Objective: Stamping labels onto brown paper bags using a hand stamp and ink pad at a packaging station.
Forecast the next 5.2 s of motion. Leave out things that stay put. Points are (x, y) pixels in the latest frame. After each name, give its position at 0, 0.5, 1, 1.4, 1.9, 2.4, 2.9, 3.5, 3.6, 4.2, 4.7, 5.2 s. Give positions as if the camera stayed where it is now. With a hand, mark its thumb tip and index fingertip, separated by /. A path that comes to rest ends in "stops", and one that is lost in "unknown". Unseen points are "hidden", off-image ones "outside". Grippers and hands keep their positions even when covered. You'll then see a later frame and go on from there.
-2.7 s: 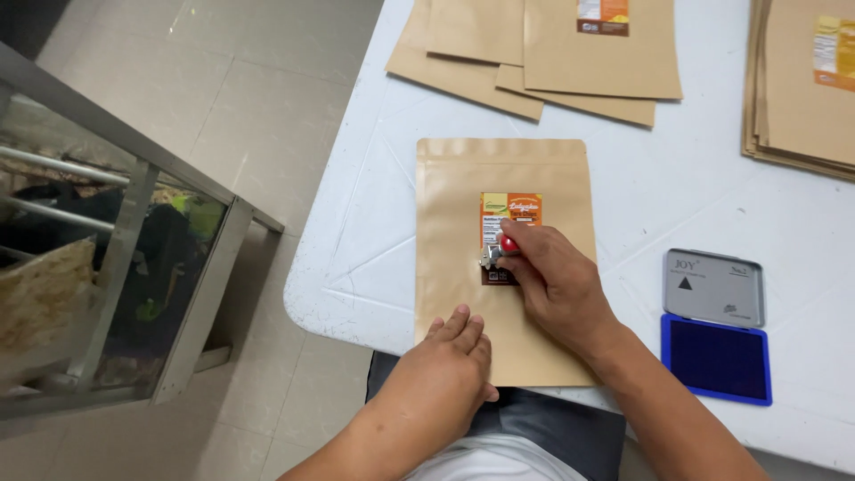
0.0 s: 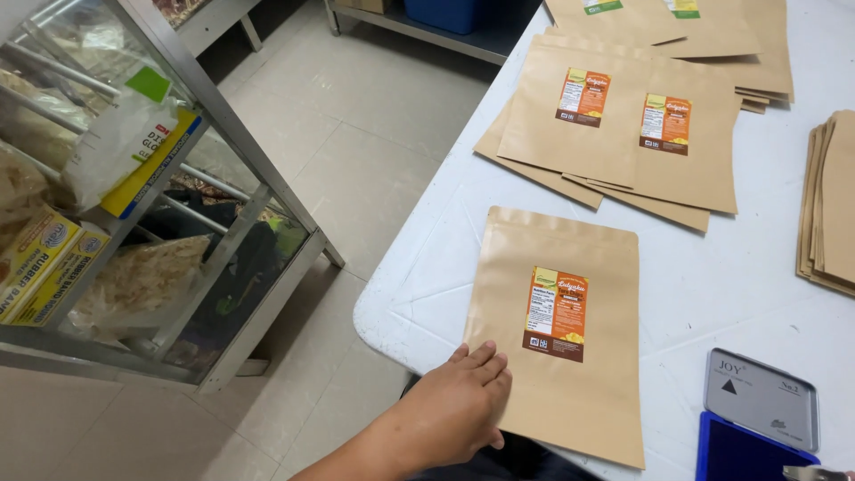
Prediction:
hand stamp with red-tipped grey handle: hidden hidden (814, 480) (815, 469) (779, 442) (557, 319) (545, 318) (542, 320) (544, 321) (775, 466) outside outside
left hand: (496, 447)/(506, 374) (500, 449)/(495, 393) (503, 436)/(501, 395) (495, 435)/(502, 399) (502, 439)/(507, 393) (502, 440)/(505, 388) (502, 440)/(506, 386) (511, 445)/(509, 386) (512, 442)/(510, 384) (507, 435)/(495, 409) (508, 447)/(508, 396) (518, 444)/(508, 395)

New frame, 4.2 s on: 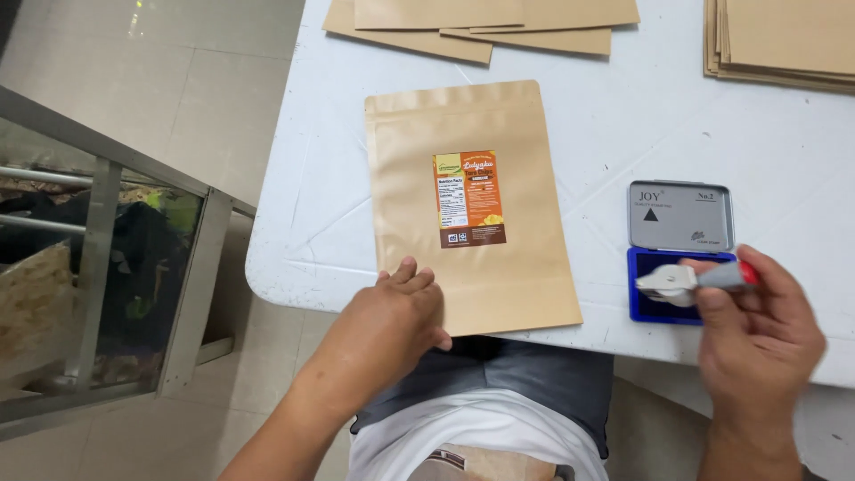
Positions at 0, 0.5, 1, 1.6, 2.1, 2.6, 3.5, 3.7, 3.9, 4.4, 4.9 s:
hand stamp with red-tipped grey handle: (695, 281) (592, 379) (613, 386) (611, 371) (613, 373) (605, 373) (583, 374) (591, 370) (590, 381) (606, 394) (596, 390)
left hand: (446, 339)/(426, 319) (451, 349)/(438, 301) (457, 344)/(437, 301) (464, 348)/(432, 320) (459, 332)/(432, 326) (458, 329)/(434, 327) (454, 322)/(439, 323) (489, 336)/(476, 301) (525, 338)/(512, 283) (542, 333)/(512, 286) (492, 317)/(501, 314)
right hand: (701, 288)/(737, 251) (607, 381)/(595, 333) (633, 390)/(618, 338) (633, 374)/(616, 321) (634, 375)/(620, 323) (625, 376)/(615, 324) (602, 373)/(597, 324) (609, 371)/(603, 323) (608, 383)/(600, 337) (628, 393)/(607, 342) (619, 388)/(598, 337)

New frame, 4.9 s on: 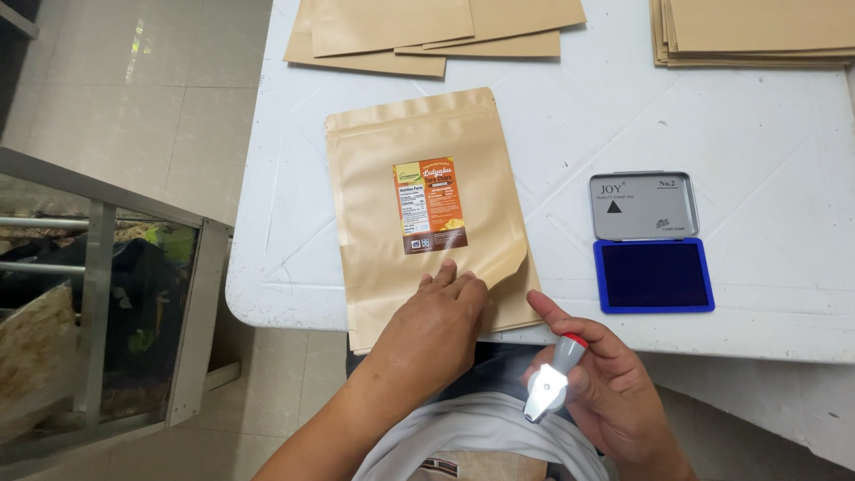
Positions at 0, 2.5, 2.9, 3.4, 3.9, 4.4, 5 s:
hand stamp with red-tipped grey handle: (554, 378) (741, 275) (711, 252) (680, 258) (594, 218) (455, 201) (447, 202)
brown paper bag with orange label: (430, 216) outside stops
left hand: (463, 317)/(472, 313) (483, 178)/(463, 176) (434, 353)/(421, 284) (428, 345)/(428, 287) (441, 345)/(443, 284) (460, 344)/(452, 282) (462, 343)/(452, 281)
right hand: (574, 375)/(555, 327) (747, 273)/(766, 250) (713, 267)/(743, 233) (682, 266)/(702, 237) (596, 230)/(613, 188) (462, 209)/(456, 176) (455, 209)/(448, 178)

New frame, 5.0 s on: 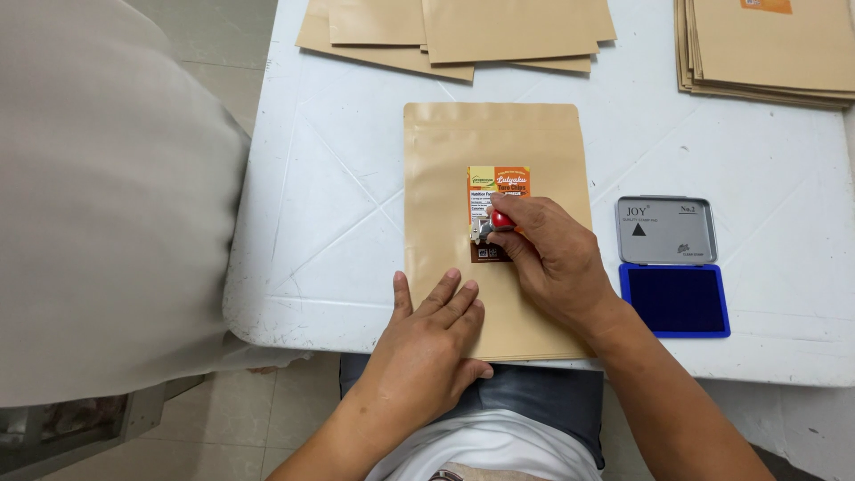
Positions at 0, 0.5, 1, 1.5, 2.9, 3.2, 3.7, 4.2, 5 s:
hand stamp with red-tipped grey handle: (490, 226) (489, 228) (602, 226) (831, 320) (692, 436) (686, 418) (765, 351) (768, 325) (772, 280)
brown paper bag with orange label: (500, 227) (500, 227) (500, 227) (500, 227) (558, 235) (560, 232) outside outside (604, 14)
stack of brown paper bags with orange labels: hidden hidden hidden hidden (726, 364) (726, 364) (726, 364) (726, 364) (568, 211)
left hand: (489, 372)/(480, 305) (498, 373)/(483, 304) (487, 373)/(483, 305) (476, 373)/(477, 313) (531, 390)/(506, 330) (507, 350)/(523, 320) outside (598, 28)/(602, 18) (469, 237)/(435, 197)
right hand: (497, 233)/(495, 201) (497, 233)/(494, 206) (605, 246)/(635, 200) (851, 322)/outside (720, 437)/(676, 384) (709, 433)/(669, 375) (779, 364)/(758, 326) unknown

